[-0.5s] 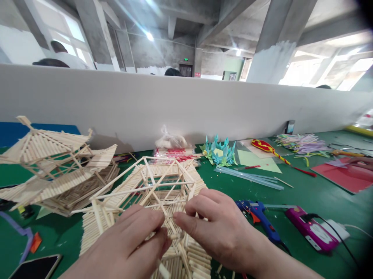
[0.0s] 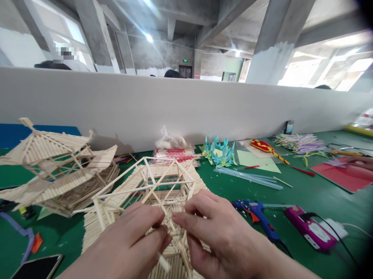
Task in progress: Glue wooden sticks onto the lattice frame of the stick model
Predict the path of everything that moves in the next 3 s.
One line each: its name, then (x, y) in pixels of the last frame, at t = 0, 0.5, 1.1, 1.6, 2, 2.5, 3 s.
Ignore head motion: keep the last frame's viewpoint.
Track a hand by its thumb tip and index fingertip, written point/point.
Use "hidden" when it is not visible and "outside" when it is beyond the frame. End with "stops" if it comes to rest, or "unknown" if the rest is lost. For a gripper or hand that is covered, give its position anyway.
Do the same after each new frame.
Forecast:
left hand: (157, 229)/(159, 244) (160, 238)/(165, 244) (158, 234)/(163, 246) (157, 231)/(163, 243) (157, 231)/(163, 242) (155, 231)/(161, 244) (159, 234)/(164, 244)
right hand: (191, 236)/(179, 234) (185, 237)/(172, 221) (193, 229)/(177, 225) (192, 231)/(178, 229) (189, 238)/(174, 221) stops

